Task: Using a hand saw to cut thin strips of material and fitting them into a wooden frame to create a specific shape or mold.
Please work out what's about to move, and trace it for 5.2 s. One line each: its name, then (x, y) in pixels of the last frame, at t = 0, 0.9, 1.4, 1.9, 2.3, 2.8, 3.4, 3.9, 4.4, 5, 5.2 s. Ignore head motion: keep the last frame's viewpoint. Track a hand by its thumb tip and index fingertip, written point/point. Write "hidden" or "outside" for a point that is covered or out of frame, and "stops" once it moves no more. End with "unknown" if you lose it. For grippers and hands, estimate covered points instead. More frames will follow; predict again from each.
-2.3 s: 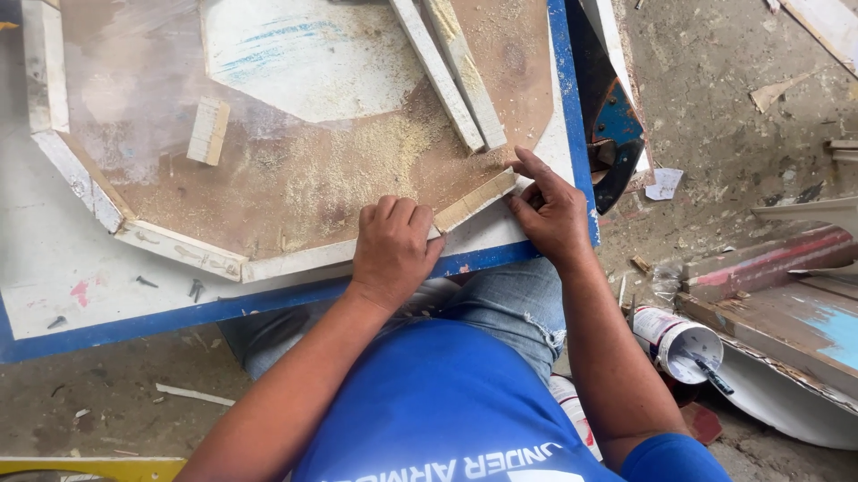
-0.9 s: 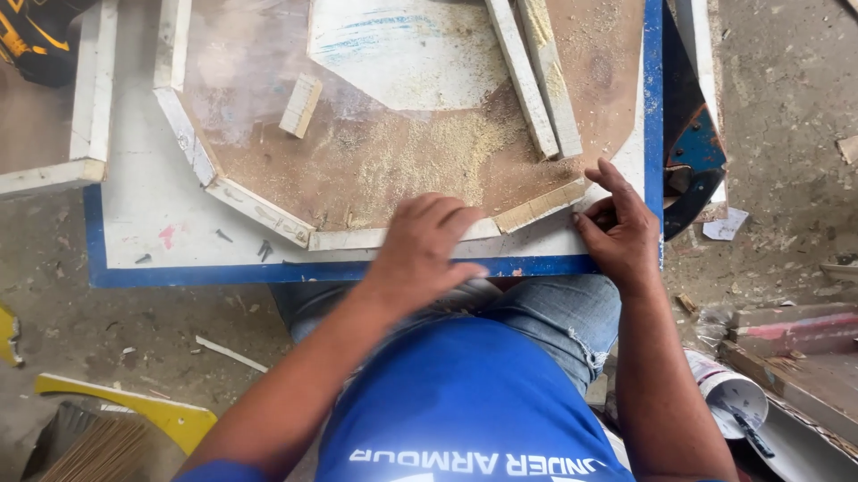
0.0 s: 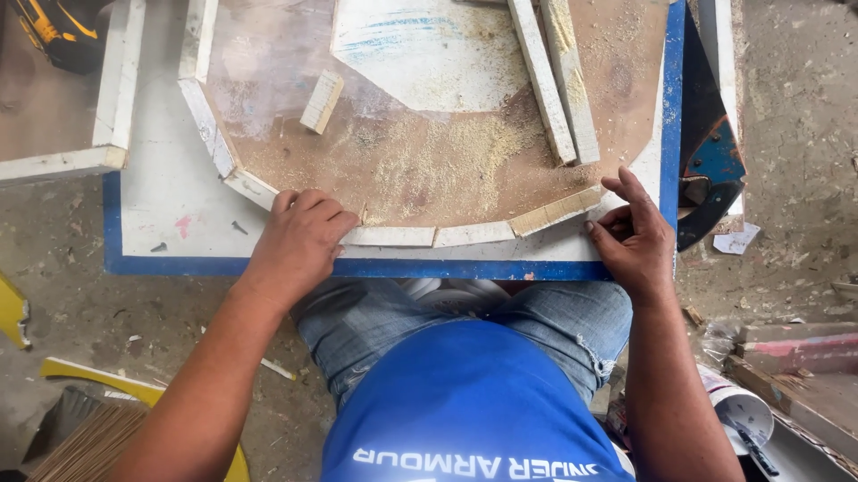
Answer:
long thick white wood strip: (572, 78) (572, 78) (572, 78) (572, 78) (572, 78) (572, 78) outside outside outside (700, 37) (679, 34)
long thin white wood strip: (542, 78) (542, 78) (542, 78) (542, 78) (542, 78) outside outside stops
left hand: (338, 247)/(349, 230) (360, 247)/(358, 225) (436, 244)/(416, 209) (511, 155)/(504, 164) (519, 153)/(516, 162) (516, 156)/(516, 162) (506, 153)/(508, 154) (511, 161)/(507, 160) (516, 171)/(509, 160) (510, 161)/(507, 156) (511, 164)/(505, 158)
right hand: (588, 223)/(624, 168) (585, 223)/(623, 167) (612, 220)/(638, 167) (620, 211)/(644, 164) (552, 126)/(576, 92) (522, 114)/(540, 95) (557, 111)/(603, 58) (636, 78)/(693, 39) (784, 52)/(836, 41) (646, 121)/(657, 107) (628, 129)/(644, 115)

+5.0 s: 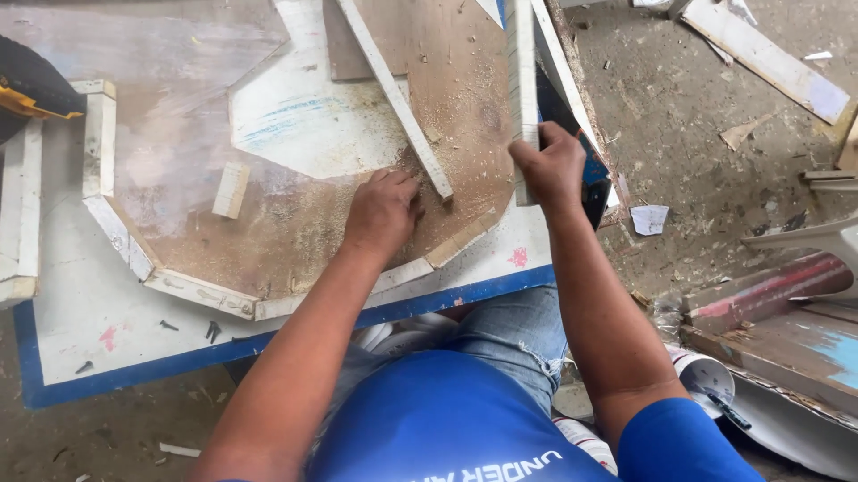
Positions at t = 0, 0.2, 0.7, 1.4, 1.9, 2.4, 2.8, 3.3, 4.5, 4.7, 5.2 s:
hand saw with blue and black handle: (570, 127) (570, 127) (570, 127) (570, 127) (570, 127) (575, 131) (625, 120) (585, 161) (612, 115) (614, 109) (500, 78)
long thick white wood strip: (523, 80) (512, 79) (463, 63) (232, 4) (250, 30) stops
right hand: (519, 147)/(525, 135) (510, 156)/(519, 142) (466, 146)/(478, 132) (309, 133)/(320, 118) (581, 172)/(626, 143) (587, 187)/(601, 158) (624, 195)/(642, 178) (579, 226)/(597, 220) (636, 156)/(640, 155) (641, 153)/(646, 151) (542, 121)/(541, 116)

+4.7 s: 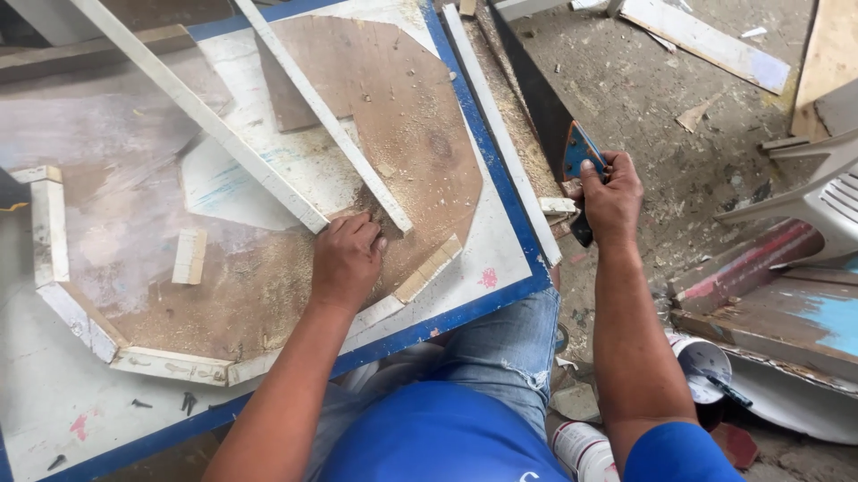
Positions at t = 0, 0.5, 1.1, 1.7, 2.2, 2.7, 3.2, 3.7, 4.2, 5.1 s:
hand saw with blue and black handle: (555, 123) (442, 108) (432, 121) stops
medium white wood strip: (503, 134) (503, 134) (503, 134) (503, 134) (503, 134) (503, 134) (509, 128) (511, 106) (510, 82) (524, 113)
small white wood offcut: (556, 205) (556, 205) (558, 203) (649, 216) (617, 213) hidden hidden hidden hidden hidden
right hand: (589, 160)/(595, 157) (490, 143)/(489, 136) (565, 218)/(562, 197) (641, 208)/(639, 213) (628, 203)/(629, 220) (592, 178)/(571, 190) (513, 185)/(526, 154) (538, 184)/(538, 160) (542, 162)/(538, 139) (353, 197)/(342, 172)

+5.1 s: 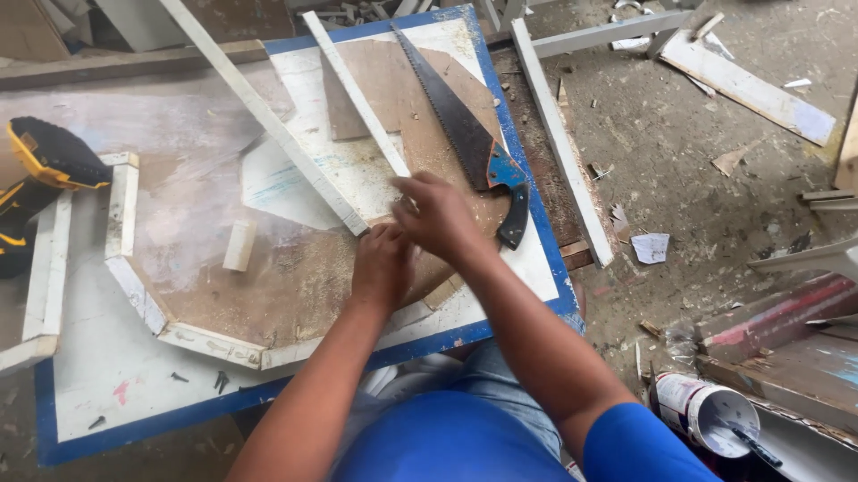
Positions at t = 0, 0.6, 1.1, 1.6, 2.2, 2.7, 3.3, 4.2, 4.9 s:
hand saw with blue and black handle: (469, 141) (469, 141) (469, 141) (469, 141) (469, 141) (469, 141) (469, 141) (411, 94) (236, 169)
long thick white wood strip: (257, 107) (251, 70) (554, 97) (532, 123) (538, 146) (538, 146) hidden hidden hidden
medium white wood strip: (562, 141) (562, 141) (562, 141) (562, 141) (560, 120) (570, 139) (544, 141) (533, 141) (533, 141)
right hand: (395, 205)/(388, 181) (319, 179)/(326, 166) (573, 202)/(589, 180) (569, 236)/(582, 214) (590, 216)/(596, 201) (608, 208)/(598, 188) (561, 221)/(576, 192) (440, 169)/(450, 155) (344, 166)/(358, 151)

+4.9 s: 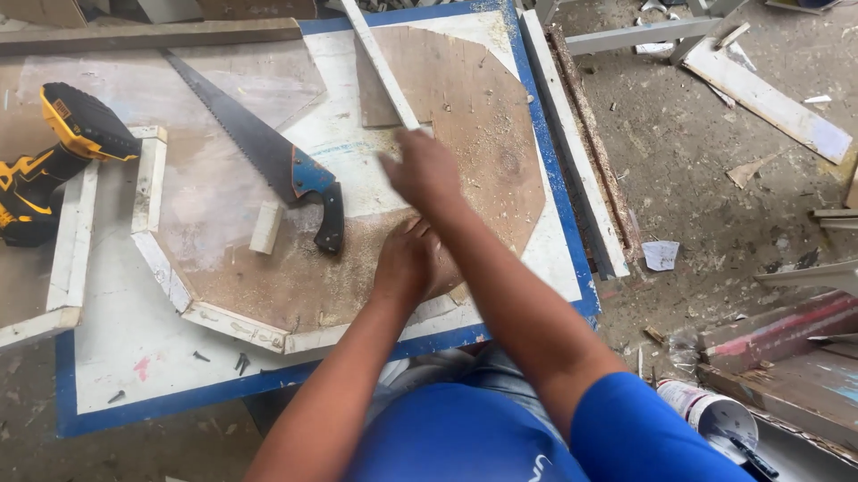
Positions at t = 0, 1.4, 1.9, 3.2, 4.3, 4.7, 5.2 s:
short wood block: (265, 228) (279, 197) (305, 199) (542, 206) (542, 176) (625, 168) (615, 190)
left hand: (429, 245)/(437, 240) (302, 213)/(278, 196) (310, 196)/(301, 192) (454, 258)/(445, 231) (458, 266)/(447, 232) stops
right hand: (382, 154)/(395, 139) (428, 183)/(446, 167) (426, 185)/(445, 167) (547, 194)/(553, 182) (542, 190)/(554, 170) (622, 182)/(641, 171) (612, 203)/(630, 197)

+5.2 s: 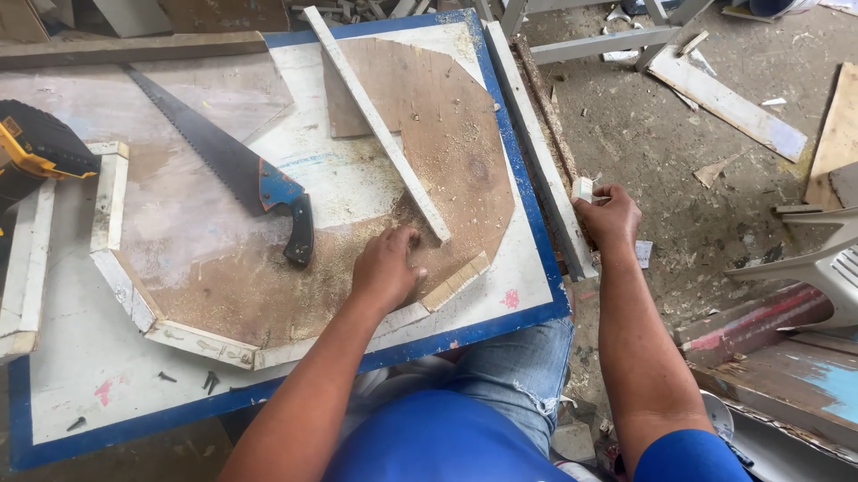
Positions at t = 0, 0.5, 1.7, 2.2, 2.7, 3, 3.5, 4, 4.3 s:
long thin white wood strip: (377, 123) (377, 123) (539, 108) (529, 126) (529, 128) (529, 126) (534, 127) (569, 116) (579, 112)
right hand: (579, 204)/(597, 197) (584, 197)/(599, 189) (512, 180)/(531, 164) (502, 204)/(523, 185) (502, 202)/(521, 185) (505, 199)/(519, 184) (518, 197)/(532, 181) (571, 189)/(579, 170) (602, 203)/(607, 181)

